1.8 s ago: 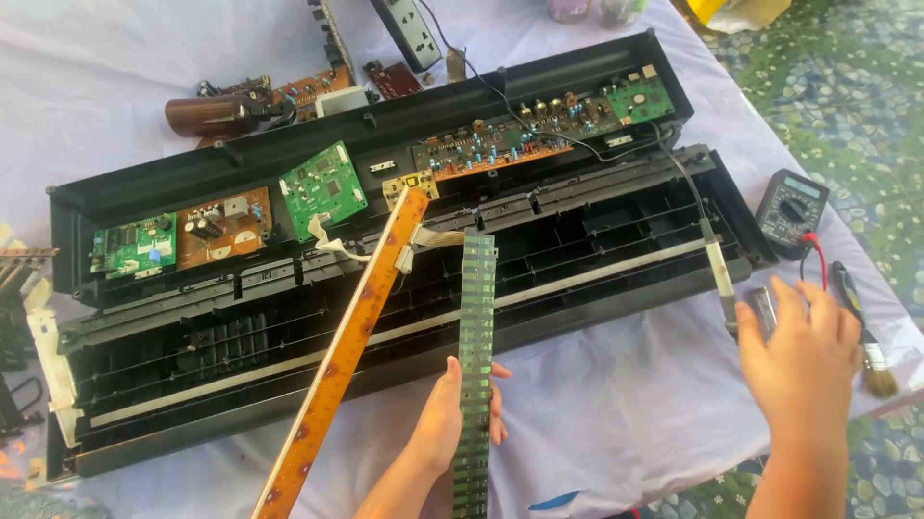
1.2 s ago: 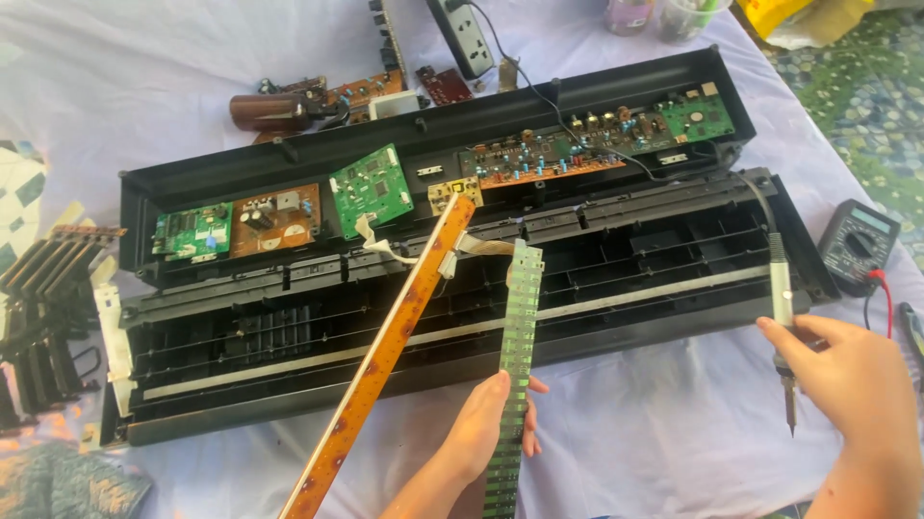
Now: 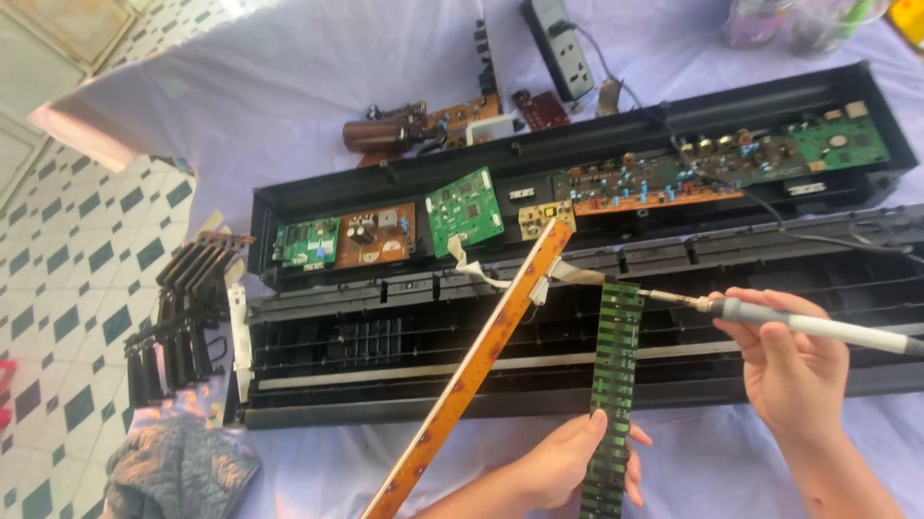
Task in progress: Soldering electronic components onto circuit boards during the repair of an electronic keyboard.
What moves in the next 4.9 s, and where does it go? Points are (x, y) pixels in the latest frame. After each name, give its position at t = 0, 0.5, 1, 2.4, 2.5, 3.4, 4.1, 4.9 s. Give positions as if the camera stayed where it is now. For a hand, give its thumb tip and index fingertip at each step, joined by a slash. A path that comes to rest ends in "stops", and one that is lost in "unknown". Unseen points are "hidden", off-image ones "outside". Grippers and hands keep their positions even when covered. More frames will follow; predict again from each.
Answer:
white and grey soldering iron: (791, 321) (774, 301) (838, 297) (749, 314) (751, 313) (754, 310) (758, 306) (759, 301)
long circuit board with green front and orange back: (612, 404) (608, 403) (620, 407) (604, 424) (607, 422) (608, 422) (611, 416) (612, 388)
left hand: (601, 405)/(641, 439) (598, 398)/(639, 428) (617, 436)/(625, 439) (586, 403)/(613, 429) (584, 402)/(613, 428) (590, 400)/(619, 422) (590, 395)/(621, 418) (589, 398)/(625, 392)
right hand: (769, 328)/(768, 298) (756, 309)/(749, 282) (832, 303)/(834, 275) (739, 325)/(736, 309) (741, 324)/(737, 309) (741, 317)/(736, 304) (745, 316)/(741, 300) (740, 305)/(734, 292)

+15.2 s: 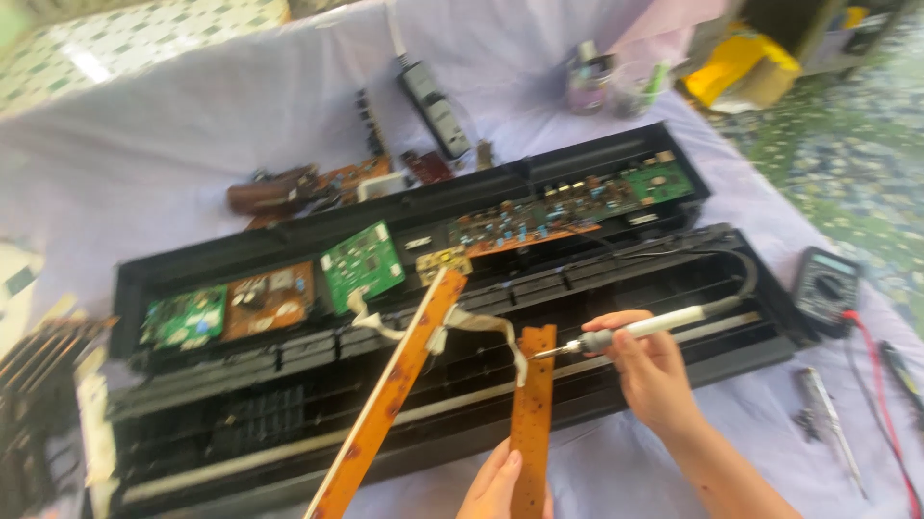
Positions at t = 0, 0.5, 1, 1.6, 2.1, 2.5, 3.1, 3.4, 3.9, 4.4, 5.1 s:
white and grey soldering iron: (631, 332) (630, 336) (627, 354) (619, 354) (617, 352) (619, 349) (614, 356) (614, 356) (616, 360) (617, 386) (623, 388)
left hand: (516, 460)/(536, 431) (516, 458)/(545, 448) (511, 454)/(542, 454) stops
right hand: (621, 334)/(607, 326) (622, 339)/(611, 331) (620, 366)/(611, 351) (610, 361)/(602, 352) (610, 359)/(599, 352) (613, 356)/(601, 349) (605, 364)/(595, 357) (608, 364)/(597, 358) (607, 372)/(599, 362) (596, 399)/(596, 385) (602, 400)/(600, 387)

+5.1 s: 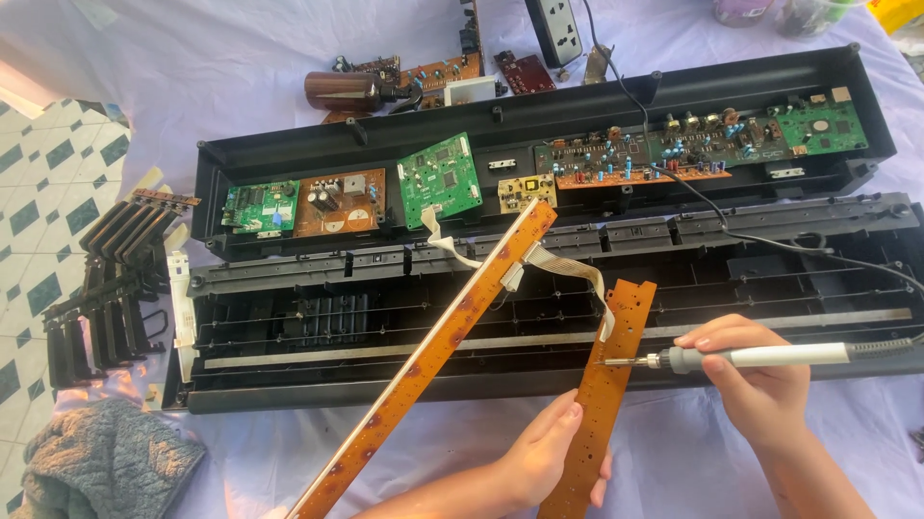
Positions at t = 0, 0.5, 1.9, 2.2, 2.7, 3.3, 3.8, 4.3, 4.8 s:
right hand: (700, 364)/(703, 350) (716, 354)/(723, 343) (711, 351)/(711, 346) (712, 349)/(711, 344) (711, 349)/(709, 341) (711, 352)/(709, 345) (715, 351)/(715, 346) (705, 349)/(700, 346) (704, 348)/(700, 345)

